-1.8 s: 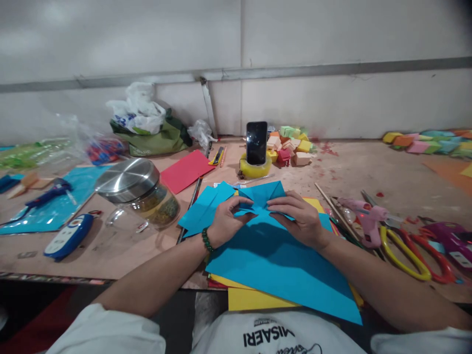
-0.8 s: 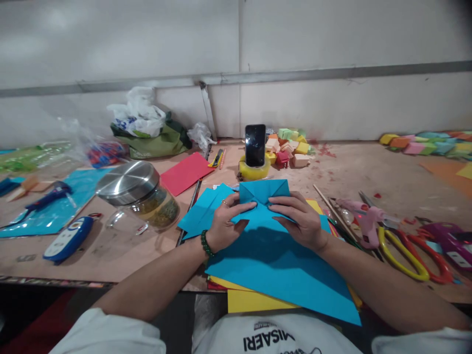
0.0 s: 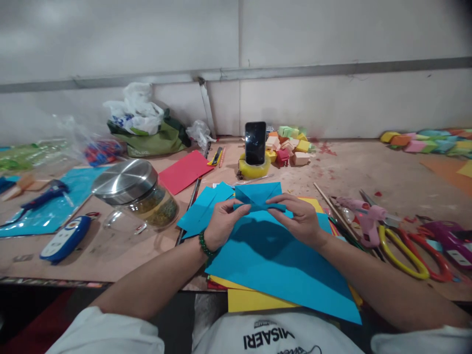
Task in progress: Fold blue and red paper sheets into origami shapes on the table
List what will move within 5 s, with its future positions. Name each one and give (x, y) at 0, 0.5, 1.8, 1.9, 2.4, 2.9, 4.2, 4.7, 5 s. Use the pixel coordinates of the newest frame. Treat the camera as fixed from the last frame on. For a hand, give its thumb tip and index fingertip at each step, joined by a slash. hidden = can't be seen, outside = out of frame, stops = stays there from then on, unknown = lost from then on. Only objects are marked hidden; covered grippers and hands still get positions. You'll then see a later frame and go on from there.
small folded blue paper: (259, 197) (259, 198) (257, 201) (257, 202) (260, 203) (260, 206) (262, 219) stops
left hand: (252, 205)/(246, 213) (251, 205)/(239, 189) (253, 205)/(243, 208) (254, 205)/(245, 208) (252, 206)/(250, 204) (252, 200)/(251, 206) (265, 224)/(265, 211) (260, 218)/(265, 204) (260, 221)/(267, 211)
right hand: (270, 209)/(272, 215) (266, 204)/(271, 186) (264, 207)/(264, 203) (265, 208)/(265, 203) (268, 207)/(266, 204) (271, 208)/(265, 203) (255, 237)/(257, 235) (257, 236)/(261, 235) (263, 229)/(259, 228)

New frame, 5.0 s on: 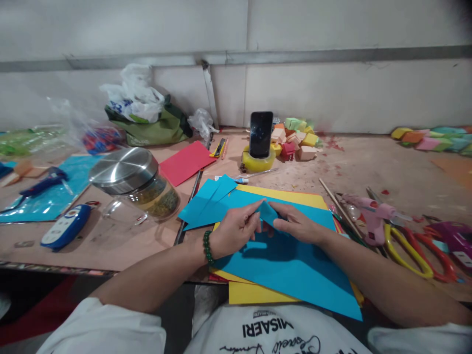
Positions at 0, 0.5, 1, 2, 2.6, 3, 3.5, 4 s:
small folded blue paper: (268, 213) (271, 220) (269, 221) (269, 224) (267, 224) (268, 223) (267, 223) (268, 218)
left hand: (264, 216)/(271, 206) (274, 222)/(271, 224) (269, 222)/(259, 231) (269, 222)/(258, 237) (274, 225)/(260, 235) (273, 230)/(259, 235) (274, 227)/(254, 234) (272, 213)/(258, 229)
right hand: (267, 224)/(262, 223) (268, 229)/(274, 234) (262, 231)/(278, 235) (260, 236)/(277, 237) (260, 237)/(274, 237) (259, 237)/(274, 237) (258, 237)/(271, 238) (263, 224)/(276, 229)

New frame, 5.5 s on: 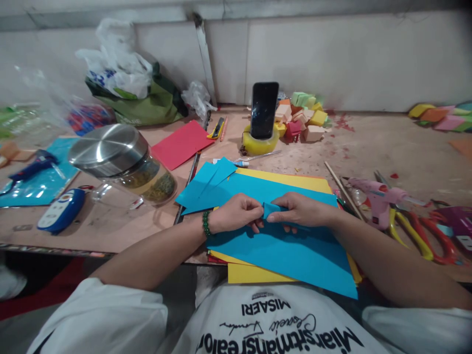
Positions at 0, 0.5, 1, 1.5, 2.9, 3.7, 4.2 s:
small folded blue paper: (271, 209) (271, 211) (271, 213) (272, 213) (274, 190) (273, 190) (274, 195)
left hand: (269, 213)/(259, 223) (267, 217)/(262, 227) (269, 218)/(263, 228) (282, 225)/(263, 230) (274, 201)/(259, 199) (274, 201)/(261, 192) (279, 208)/(269, 205)
right hand: (264, 221)/(278, 222) (266, 222)/(278, 223) (267, 227)/(279, 225) (265, 230)/(281, 226) (280, 192)/(277, 182) (300, 166)/(293, 169) (285, 184)/(298, 185)

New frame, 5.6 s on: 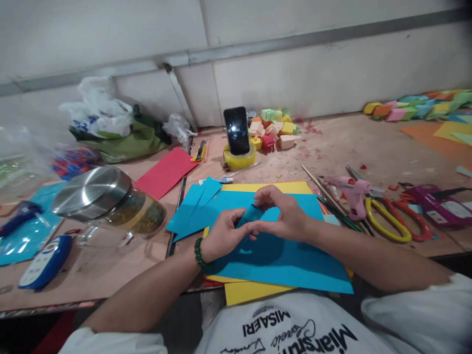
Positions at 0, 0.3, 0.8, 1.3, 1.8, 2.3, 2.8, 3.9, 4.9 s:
left hand: (264, 222)/(248, 232) (257, 225)/(257, 228) (266, 227)/(262, 224) (249, 215)/(246, 206) (238, 216)/(247, 208) (238, 217)/(247, 215) (245, 222)/(243, 224) (251, 234)/(246, 226) (246, 233)/(247, 218)
right hand: (248, 223)/(256, 202) (247, 209)/(259, 218) (245, 211)/(257, 216) (251, 200)/(265, 201) (258, 203)/(268, 205) (260, 203)/(267, 203) (260, 204)/(267, 200) (262, 200)/(275, 205) (261, 200)/(274, 204)

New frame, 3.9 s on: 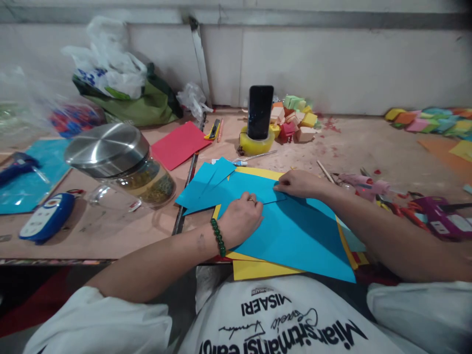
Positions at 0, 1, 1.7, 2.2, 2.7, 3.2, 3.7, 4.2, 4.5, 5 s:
left hand: (260, 218)/(255, 210) (255, 216)/(257, 203) (254, 215)/(251, 209) (254, 214)/(254, 204) (255, 215)/(253, 206) (256, 215)/(251, 209) (254, 204)/(264, 198) (251, 209)/(261, 201) (249, 212)/(264, 201) (256, 198)/(259, 168)
right hand: (273, 188)/(285, 195) (272, 188)/(286, 193) (253, 192)/(264, 195) (265, 182)/(277, 187) (251, 193)/(263, 197) (276, 186)/(291, 191) (275, 197)/(275, 190) (257, 192)/(265, 191) (276, 190)/(277, 190) (272, 203)/(288, 197)

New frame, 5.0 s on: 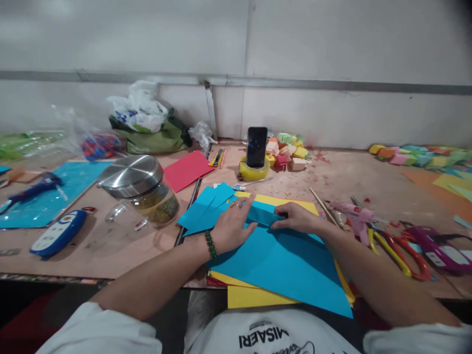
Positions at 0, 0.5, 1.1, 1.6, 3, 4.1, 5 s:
small folded blue paper: (263, 214) (257, 233) (256, 237) (254, 244) (264, 213) (262, 214) (264, 223)
left hand: (254, 221)/(257, 194) (266, 217)/(250, 228) (268, 222)/(252, 235) (263, 227)/(249, 238) (254, 229)/(262, 218) (254, 230)/(257, 210) (252, 230)/(251, 230)
right hand: (269, 226)/(284, 221) (261, 222)/(269, 223) (265, 221)/(270, 222) (265, 219)/(268, 228) (274, 211)/(268, 204) (271, 212)/(270, 208) (281, 230)/(269, 221)

